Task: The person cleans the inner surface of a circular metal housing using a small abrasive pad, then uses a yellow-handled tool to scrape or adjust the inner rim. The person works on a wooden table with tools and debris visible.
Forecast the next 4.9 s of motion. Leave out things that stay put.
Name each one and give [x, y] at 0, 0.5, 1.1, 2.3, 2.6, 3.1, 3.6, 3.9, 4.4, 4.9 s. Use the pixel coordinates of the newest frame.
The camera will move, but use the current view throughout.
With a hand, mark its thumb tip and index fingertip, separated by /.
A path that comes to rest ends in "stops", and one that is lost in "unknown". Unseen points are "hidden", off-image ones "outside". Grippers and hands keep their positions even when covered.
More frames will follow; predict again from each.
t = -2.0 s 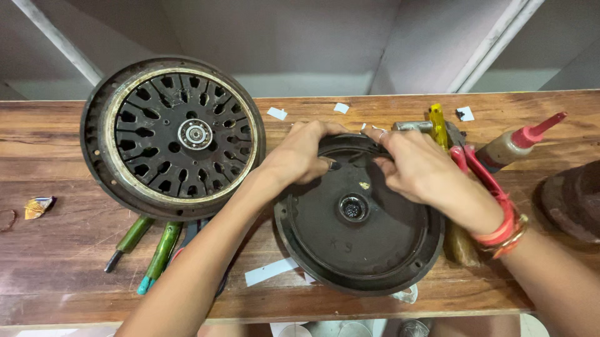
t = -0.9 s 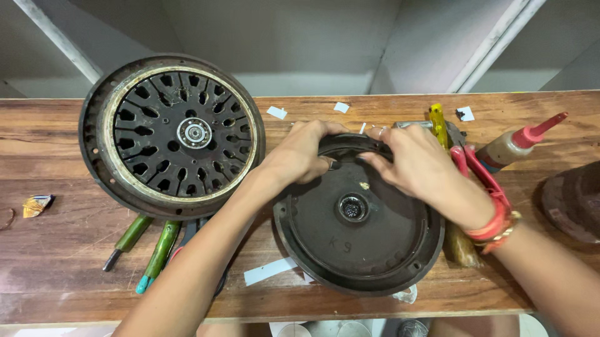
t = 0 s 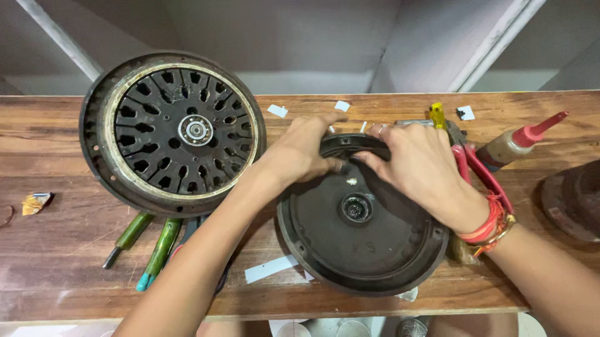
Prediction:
small dark abrasive pad: [348, 154] [353, 157] [364, 159] [362, 160] [348, 158] [362, 161] [365, 160] [360, 159] [364, 160] [357, 160]
left hand: [339, 166]/[342, 112] [326, 164]/[346, 140] [338, 183]/[349, 140] stops
right hand: [363, 158]/[374, 135] [369, 159]/[375, 138] [373, 160]/[367, 134] [372, 159]/[365, 135] [360, 160]/[371, 141] [369, 161]/[364, 135] [371, 160]/[365, 138] [366, 158]/[361, 132] [372, 160]/[367, 136] [370, 161]/[375, 139]

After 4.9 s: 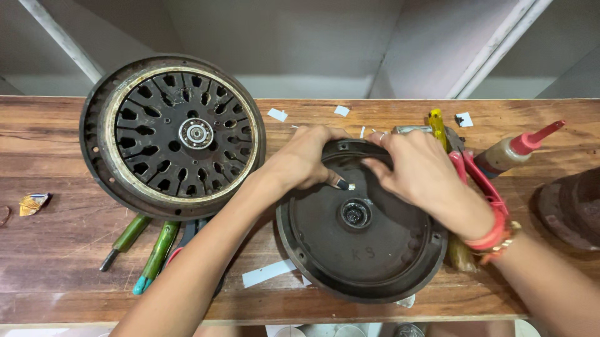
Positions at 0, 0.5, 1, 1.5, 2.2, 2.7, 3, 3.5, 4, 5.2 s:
small dark abrasive pad: [356, 162] [346, 161] [342, 163] [357, 168] [364, 169] [349, 169] [366, 169] [362, 170] [347, 171] [363, 171]
left hand: [338, 187]/[346, 143] [334, 186]/[337, 148] [337, 187]/[345, 143] [325, 202]/[338, 128] [340, 196]/[351, 134] [337, 196]/[346, 138] stops
right hand: [369, 163]/[374, 141] [360, 162]/[374, 141] [357, 162]/[368, 139] [372, 168]/[370, 139] [373, 166]/[364, 140] stops

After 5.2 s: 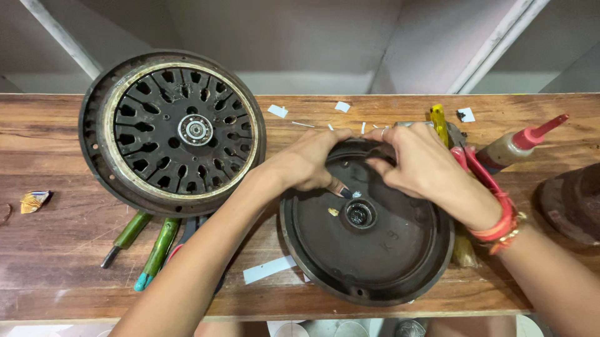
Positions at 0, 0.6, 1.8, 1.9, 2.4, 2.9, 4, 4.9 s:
small dark abrasive pad: [364, 168] [352, 170] [349, 170] [351, 170] [367, 169] [373, 170] [349, 171] [363, 170]

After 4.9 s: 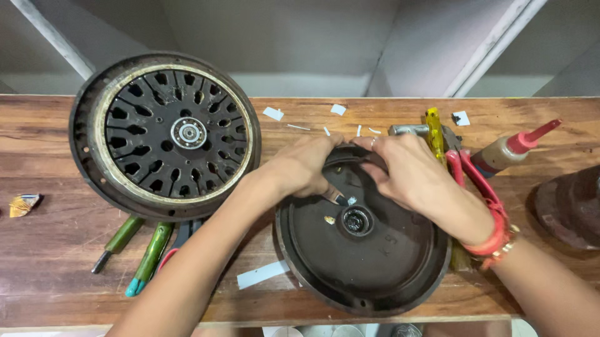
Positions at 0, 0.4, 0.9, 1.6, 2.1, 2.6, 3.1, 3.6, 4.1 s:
small dark abrasive pad: [360, 173] [367, 173] [361, 170] [352, 172] [349, 173] [349, 172] [357, 173] [369, 170] [375, 169]
right hand: [366, 167]/[352, 140] [372, 171]/[357, 136] [367, 168]/[356, 142] [359, 168]/[359, 143] [363, 169]/[361, 151] [361, 169]/[355, 145] stops

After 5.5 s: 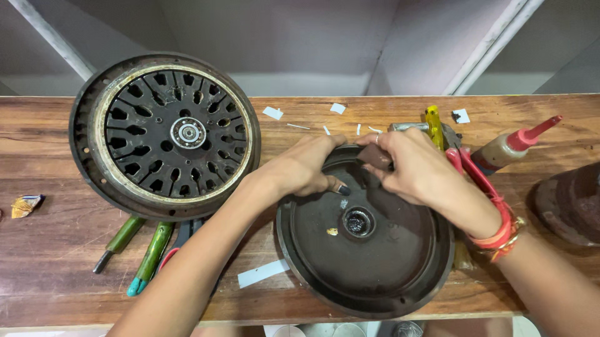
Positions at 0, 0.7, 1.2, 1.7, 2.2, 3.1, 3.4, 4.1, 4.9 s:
small dark abrasive pad: [374, 160] [356, 165] [336, 165] [360, 164] [334, 168] [339, 167] [332, 168] stops
left hand: [339, 188]/[340, 140] [331, 209]/[348, 140] [339, 191]/[336, 156] [333, 205]/[338, 150] [332, 204]/[338, 159] [337, 202]/[342, 152] [338, 200]/[339, 154] [337, 209]/[350, 149] [334, 200]/[321, 156]
right hand: [366, 168]/[358, 142] [374, 173]/[357, 139] [350, 168]/[349, 144] [379, 170]/[368, 159] [341, 172]/[343, 142] [349, 169]/[351, 152] [340, 172]/[355, 149] [342, 172]/[347, 151] [343, 173]/[344, 143]

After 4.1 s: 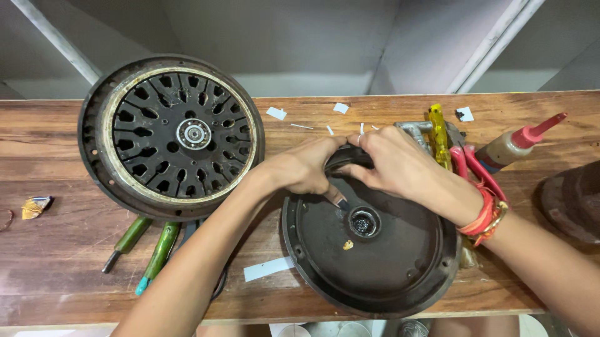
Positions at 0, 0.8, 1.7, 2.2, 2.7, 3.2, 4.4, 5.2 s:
left hand: [340, 206]/[352, 147] [336, 198]/[323, 154] [335, 197]/[322, 159] [334, 197]/[320, 153] [339, 196]/[327, 157] [336, 197]/[328, 161] [336, 195]/[334, 157] [338, 196]/[331, 156]

